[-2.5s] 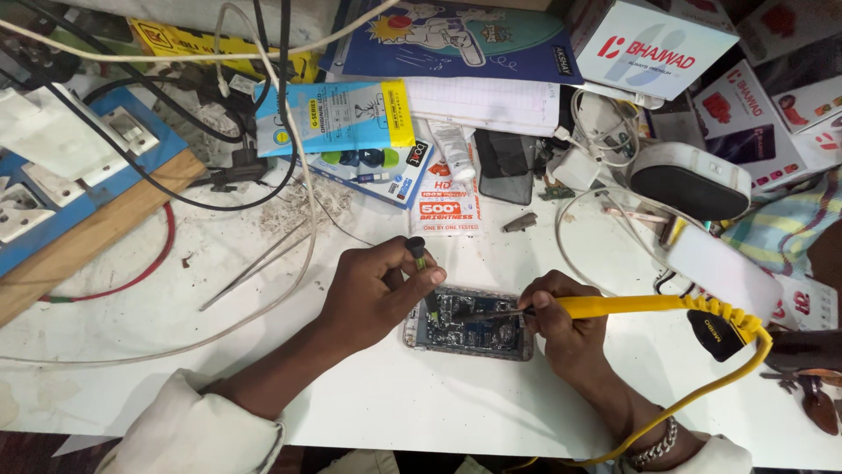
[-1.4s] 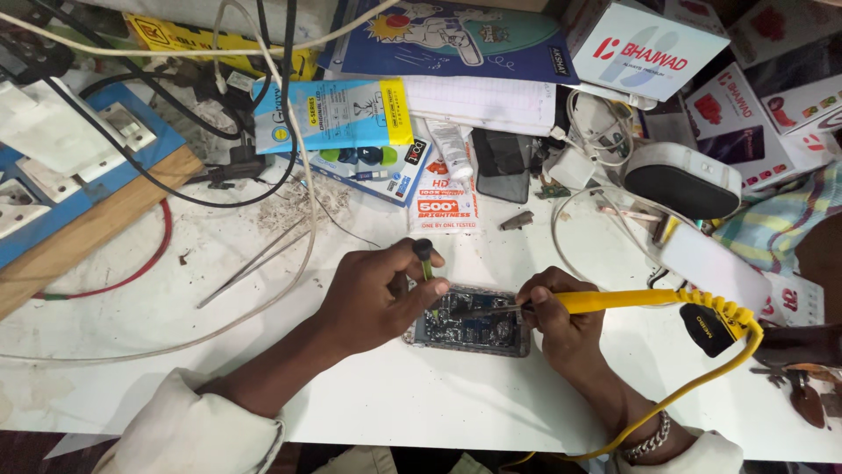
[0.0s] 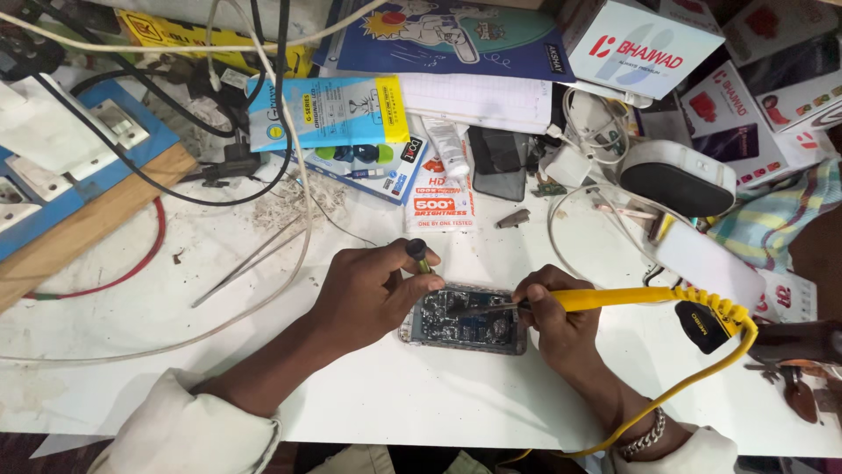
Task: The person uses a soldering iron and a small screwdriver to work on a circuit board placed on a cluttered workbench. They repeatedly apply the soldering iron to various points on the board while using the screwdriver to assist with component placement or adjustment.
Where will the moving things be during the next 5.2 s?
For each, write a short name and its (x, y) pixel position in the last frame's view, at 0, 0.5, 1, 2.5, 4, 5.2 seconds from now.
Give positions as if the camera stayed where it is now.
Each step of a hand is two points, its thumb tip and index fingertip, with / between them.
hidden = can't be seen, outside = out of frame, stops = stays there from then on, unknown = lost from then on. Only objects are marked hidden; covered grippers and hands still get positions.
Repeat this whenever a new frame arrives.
left hand: (438, 283)/(430, 264) (433, 281)/(434, 266) (440, 287)/(431, 268) (445, 285)/(421, 281) (445, 290)/(420, 279) (442, 286)/(428, 265)

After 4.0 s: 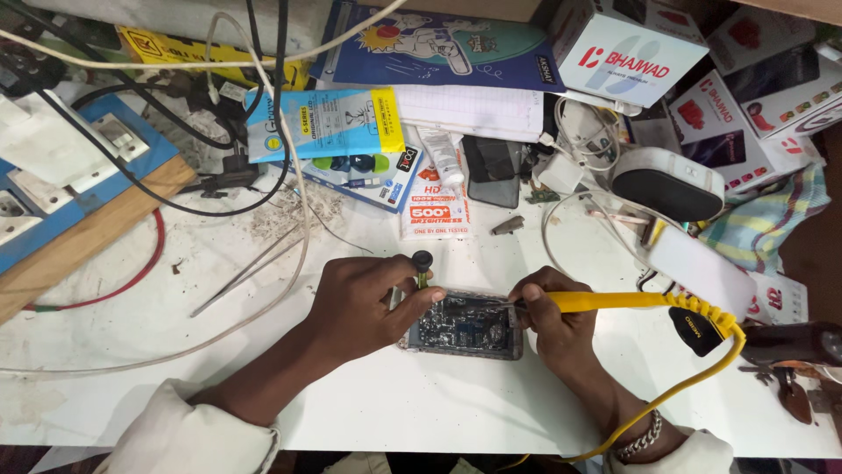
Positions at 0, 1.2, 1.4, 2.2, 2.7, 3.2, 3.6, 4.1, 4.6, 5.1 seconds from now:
left hand: (439, 296)/(415, 286) (437, 292)/(423, 272) (439, 294)/(422, 274) (435, 288)/(420, 271) (437, 294)/(425, 272) (437, 295)/(432, 274) (428, 288)/(432, 263) (422, 290)/(429, 232) (417, 300)/(435, 256) (419, 294)/(430, 254)
right hand: (531, 285)/(520, 302) (535, 278)/(520, 297) (536, 278)/(520, 297) (538, 279)/(521, 298) (537, 278)/(520, 298) (535, 280)/(521, 298) (535, 283)/(519, 289) (533, 293)/(535, 272) (528, 294)/(548, 270) (552, 290)/(570, 269)

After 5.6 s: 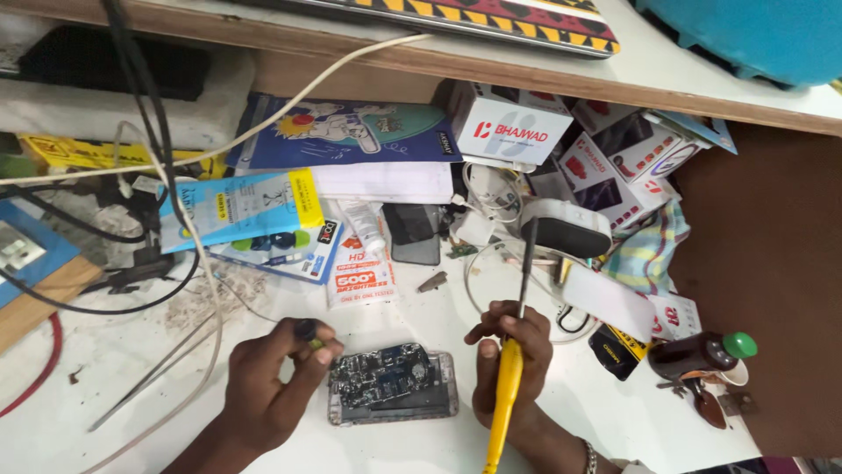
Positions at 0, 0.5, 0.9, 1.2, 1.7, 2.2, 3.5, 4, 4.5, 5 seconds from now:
yellow soldering iron: (510, 369) (531, 381) (535, 380) (497, 368) (443, 383) (431, 386) (530, 373) (533, 352) (510, 326) (507, 328)
small green screwdriver with black cap: (316, 344) (315, 348) (320, 347) (321, 340) (339, 344) (358, 346) (341, 334) stops
blue phone circuit board: (384, 375) (390, 385) (392, 393) (379, 398) (387, 382) stops
left hand: (326, 351)/(328, 337) (321, 355)/(327, 340) (325, 357)/(329, 335) (326, 353)/(335, 329) (345, 356)/(342, 342) (371, 359)/(358, 336) (352, 344)/(342, 326) stops
right hand: (489, 342)/(510, 318) (510, 354)/(539, 331) (514, 360)/(546, 337) (475, 349)/(488, 328) (429, 366)/(418, 350) (399, 370)/(411, 351) (485, 361)/(474, 347) (512, 340)/(475, 336) (509, 317)/(510, 300) (519, 314)/(508, 310)

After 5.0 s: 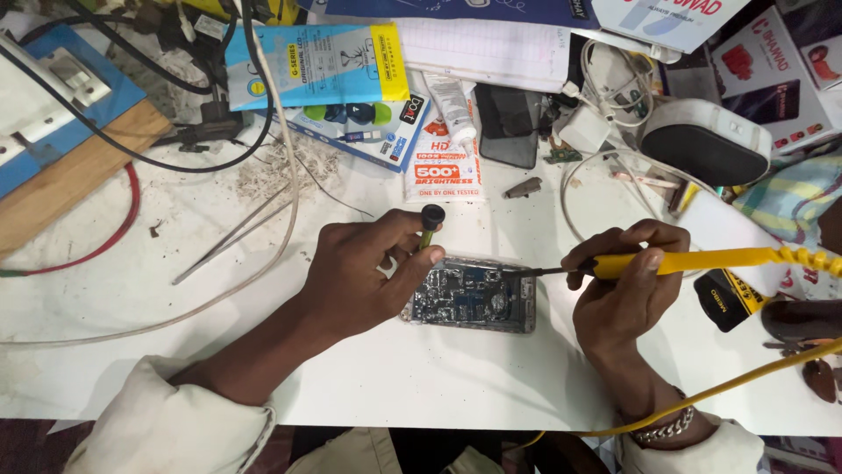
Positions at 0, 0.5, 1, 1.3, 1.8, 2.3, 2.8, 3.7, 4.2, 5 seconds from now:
yellow soldering iron: (634, 265) (632, 270) (631, 269) (631, 272) (631, 273) (632, 277) (631, 279) (630, 293) stops
right hand: (663, 250)/(634, 242) (659, 262)/(630, 247) (660, 264)/(631, 245) (659, 266)/(630, 245) (656, 267)/(629, 246) (656, 272)/(632, 248) (654, 273)/(630, 251) (647, 288)/(631, 258) (639, 289)/(628, 254) (643, 277)/(637, 249)

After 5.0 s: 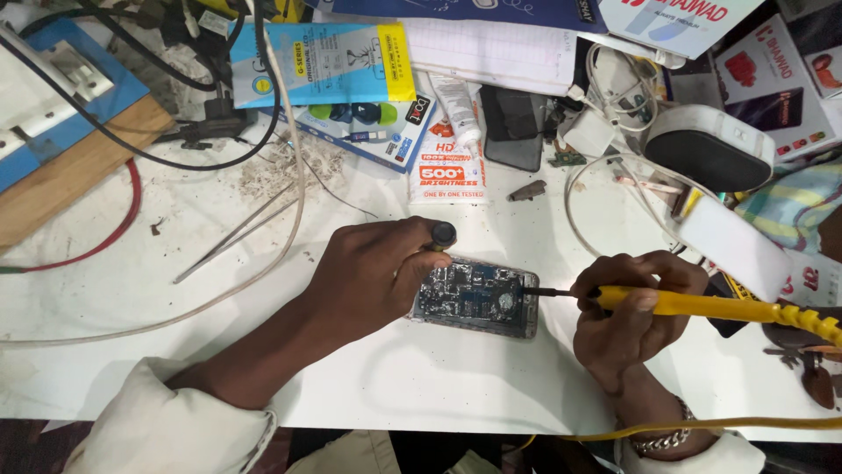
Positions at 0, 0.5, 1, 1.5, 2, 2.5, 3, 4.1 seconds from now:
small green screwdriver with black cap: (438, 248) (429, 237) (413, 222) (416, 224) (418, 222) (418, 227) (420, 231) (417, 224)
left hand: (446, 259)/(432, 244) (442, 250)/(434, 231) (427, 231)/(411, 220) (426, 235)/(410, 225) (427, 233)/(410, 225) (431, 237)/(413, 229) (432, 244)/(416, 235) (426, 237)/(411, 229)
right hand: (653, 284)/(645, 256) (647, 289)/(639, 258) (647, 290)/(635, 259) (650, 290)/(632, 263) (650, 294)/(631, 260) (652, 297)/(633, 261) (645, 296)/(630, 262) (643, 298)/(626, 262)

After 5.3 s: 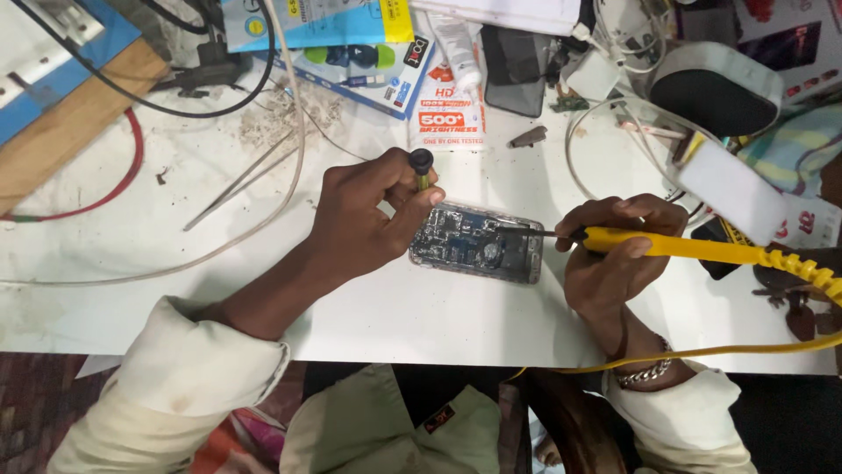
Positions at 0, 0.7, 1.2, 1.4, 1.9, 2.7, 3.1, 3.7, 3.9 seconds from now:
yellow soldering iron: (621, 241) (615, 243) (631, 235) (671, 206) (663, 185) (636, 200) (631, 196) (622, 195) (619, 197)
small green screwdriver with black cap: (422, 182) (424, 191) (419, 186) (422, 185) (425, 196) (415, 213) (404, 169) (434, 182) (430, 181)
left hand: (436, 196)/(405, 198) (440, 203)/(420, 195) (436, 198)/(412, 195) (432, 197)/(416, 192) (440, 203)/(426, 202) (422, 196)/(410, 210) (412, 178)/(405, 159) (439, 196)/(431, 172) (439, 196)/(430, 171)
right hand: (641, 246)/(623, 212) (631, 250)/(617, 212) (667, 232)/(637, 198) (722, 198)/(672, 172) (710, 157)/(657, 152) (681, 174)/(625, 170) (680, 170)/(625, 164) (671, 170)/(617, 163) (671, 172)/(616, 167)

